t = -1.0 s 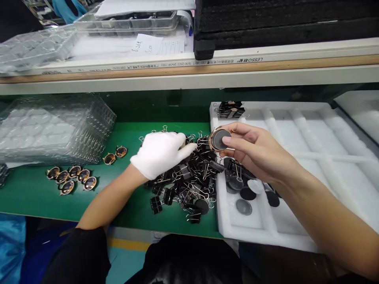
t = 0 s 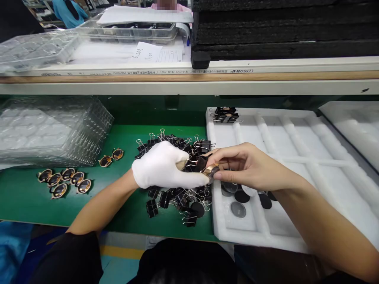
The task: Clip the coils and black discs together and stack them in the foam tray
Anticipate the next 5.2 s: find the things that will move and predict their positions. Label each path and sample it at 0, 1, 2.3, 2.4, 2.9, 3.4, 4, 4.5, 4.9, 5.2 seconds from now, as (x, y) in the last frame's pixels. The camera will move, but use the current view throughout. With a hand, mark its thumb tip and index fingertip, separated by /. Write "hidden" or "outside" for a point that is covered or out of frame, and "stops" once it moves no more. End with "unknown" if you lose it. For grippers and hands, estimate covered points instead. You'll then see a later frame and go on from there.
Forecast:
rose-gold metal coil ring: (211, 170) (217, 137) (226, 133) (223, 139) (211, 165) (216, 170) (231, 161) (239, 166) (219, 157) (213, 154)
black disc: (214, 173) (218, 137) (228, 132) (224, 138) (210, 166) (215, 172) (229, 160) (233, 165) (219, 157) (211, 153)
black binder clip: (201, 163) (205, 148) (227, 146) (225, 151) hidden hidden hidden hidden (224, 161) (223, 154)
black binder clip: hidden hidden hidden (172, 148) (202, 149) (200, 158) (216, 166) (222, 171) (209, 154) (202, 152)
left hand: (211, 178)/(185, 170) (205, 155)/(186, 160) (192, 147)/(178, 148) (193, 140)/(177, 145) (205, 150)/(187, 161) (206, 167)/(185, 165) (216, 171)/(193, 177) (219, 176)/(195, 182) (212, 146)/(207, 172) (213, 152)/(202, 165)
right hand: (226, 179)/(222, 174) (232, 139)/(228, 135) (240, 128)/(238, 132) (235, 134)/(231, 138) (220, 169)/(213, 164) (224, 178)/(217, 174) (236, 169)/(227, 159) (238, 176)/(233, 178) (233, 163)/(222, 156) (226, 175)/(223, 125)

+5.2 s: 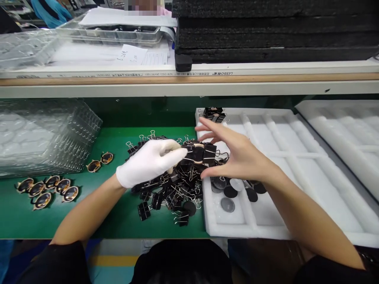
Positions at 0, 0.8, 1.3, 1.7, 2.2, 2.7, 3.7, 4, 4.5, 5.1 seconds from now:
rose-gold metal coil ring: (198, 154) (221, 120) (217, 120) (214, 122) stops
black disc: (198, 153) (222, 121) (219, 121) hidden hidden hidden hidden hidden hidden hidden
black binder clip: (188, 153) (211, 122) (208, 122) stops
rose-gold metal coil ring: (107, 159) (107, 159) (107, 159) (107, 159) (107, 159) (112, 159) (130, 152) (179, 153) (206, 132) (203, 138)
black disc: hidden hidden hidden hidden hidden hidden (199, 158) (184, 152) (207, 132) (204, 139)
black binder clip: hidden hidden hidden hidden (226, 185) (209, 159) hidden hidden hidden hidden
left hand: (200, 152)/(190, 166) (191, 144)/(194, 147) (191, 147)/(194, 150) (166, 141)/(170, 140) (125, 166)/(120, 152) (132, 161)/(128, 147) (153, 159)/(137, 123) (202, 167)/(202, 118) (202, 163)/(181, 168) (199, 183)/(188, 176)
right hand: (213, 173)/(208, 126) (232, 124)/(230, 121) (228, 124)/(227, 120) (234, 160)/(232, 151) (238, 181)/(246, 179) (223, 166)/(226, 160) (219, 161)/(219, 151) (200, 160)/(206, 143) (216, 135)/(216, 130) (214, 142)/(215, 138)

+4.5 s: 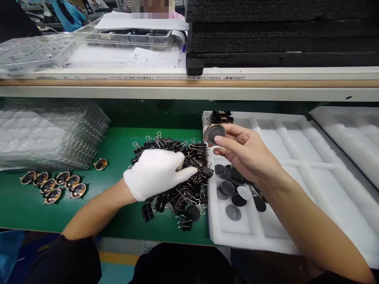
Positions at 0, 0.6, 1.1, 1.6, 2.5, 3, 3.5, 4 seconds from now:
rose-gold metal coil ring: (215, 135) (212, 141) (198, 175) (213, 160) (222, 159) (244, 129) (223, 144) (210, 165)
black disc: (216, 136) (213, 142) (200, 176) (215, 162) (224, 159) (248, 128) (226, 144) (211, 166)
black binder clip: hidden hidden (190, 155) (200, 149) (209, 167) (233, 141) (229, 161) hidden
black binder clip: hidden hidden hidden hidden hidden hidden (188, 159) (200, 154)
left hand: (209, 166)/(187, 170) (205, 186)/(193, 178) (204, 156)/(205, 147) (213, 165)/(188, 169) (216, 180)/(193, 180) (209, 156)/(203, 156) (208, 162)/(199, 161) (203, 166)/(186, 165)
right hand: (226, 139)/(226, 133) (224, 146)/(224, 141) (217, 185)/(209, 172) (221, 171)/(222, 160) (236, 167)/(231, 160) (251, 135)/(245, 132) (229, 151)/(225, 151) (215, 179)/(213, 171)

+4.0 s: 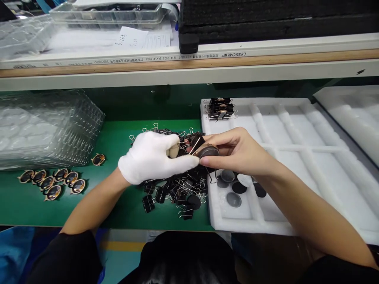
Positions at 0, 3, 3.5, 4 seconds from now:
rose-gold metal coil ring: (207, 154) (231, 116) (222, 119) (222, 120)
black disc: (208, 155) (233, 117) (223, 120) hidden
black binder clip: (197, 144) (221, 119) (213, 121) (214, 123)
right hand: (213, 168)/(210, 160) (243, 124)/(248, 116) (236, 125)/(238, 117) (233, 162)/(231, 159)

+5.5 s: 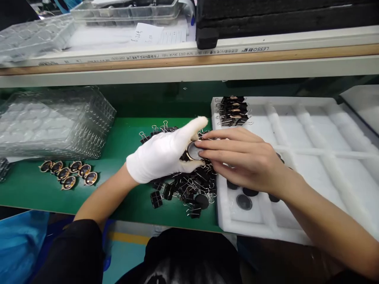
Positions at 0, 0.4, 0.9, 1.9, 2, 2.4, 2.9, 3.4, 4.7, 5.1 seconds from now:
rose-gold metal coil ring: (195, 151) (207, 144) (220, 135) (214, 151) (222, 129) (218, 131) (223, 127) (230, 124) (209, 157) (216, 152)
black disc: (197, 151) (208, 144) (222, 135) (217, 152) (224, 129) (220, 131) (225, 127) (233, 123) (209, 159) (217, 152)
black binder clip: hidden hidden hidden (197, 136) (195, 131) (202, 135) (210, 132) (231, 137) hidden hidden
left hand: (211, 160)/(224, 119) (211, 151)/(209, 132) (202, 143)/(200, 144) (205, 147)/(185, 152) (202, 140)/(184, 149) (210, 144)/(191, 153) (210, 142)/(202, 153) (202, 170)/(191, 160) (200, 124)/(203, 142) (210, 150)/(187, 153)
right hand: (227, 159)/(213, 161) (218, 148)/(218, 141) (232, 138)/(230, 137) (226, 154)/(224, 147) (234, 131)/(234, 129) (229, 131)/(231, 129) (234, 127)/(234, 124) (242, 116)/(234, 121) (215, 166)/(213, 161) (222, 159)/(221, 157)

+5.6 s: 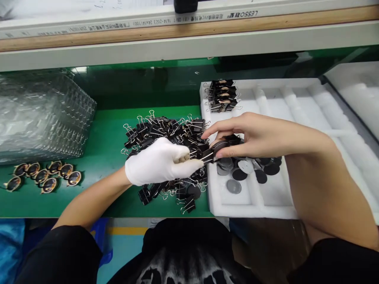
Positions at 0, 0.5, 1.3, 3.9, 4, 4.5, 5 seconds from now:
rose-gold metal coil ring: (222, 147) (225, 148) (198, 140) hidden hidden hidden hidden
black binder clip: (206, 155) (210, 153) (187, 137) hidden hidden hidden hidden
rose-gold metal coil ring: hidden hidden hidden (92, 168) (104, 156) (184, 117) (192, 114)
black disc: hidden hidden hidden (204, 146) (195, 139) (193, 108) (193, 111)
left hand: (212, 162)/(188, 168) (215, 163)/(197, 170) (203, 145)/(197, 144) (114, 166)/(116, 170) (121, 158)/(123, 163) (207, 101)/(201, 119) (203, 118)/(206, 94)
right hand: (231, 158)/(217, 143) (231, 162)/(227, 162) (219, 153)/(210, 139) (209, 148)/(206, 140) (204, 142)/(202, 136) (213, 115)/(203, 102) (222, 118)/(206, 108)

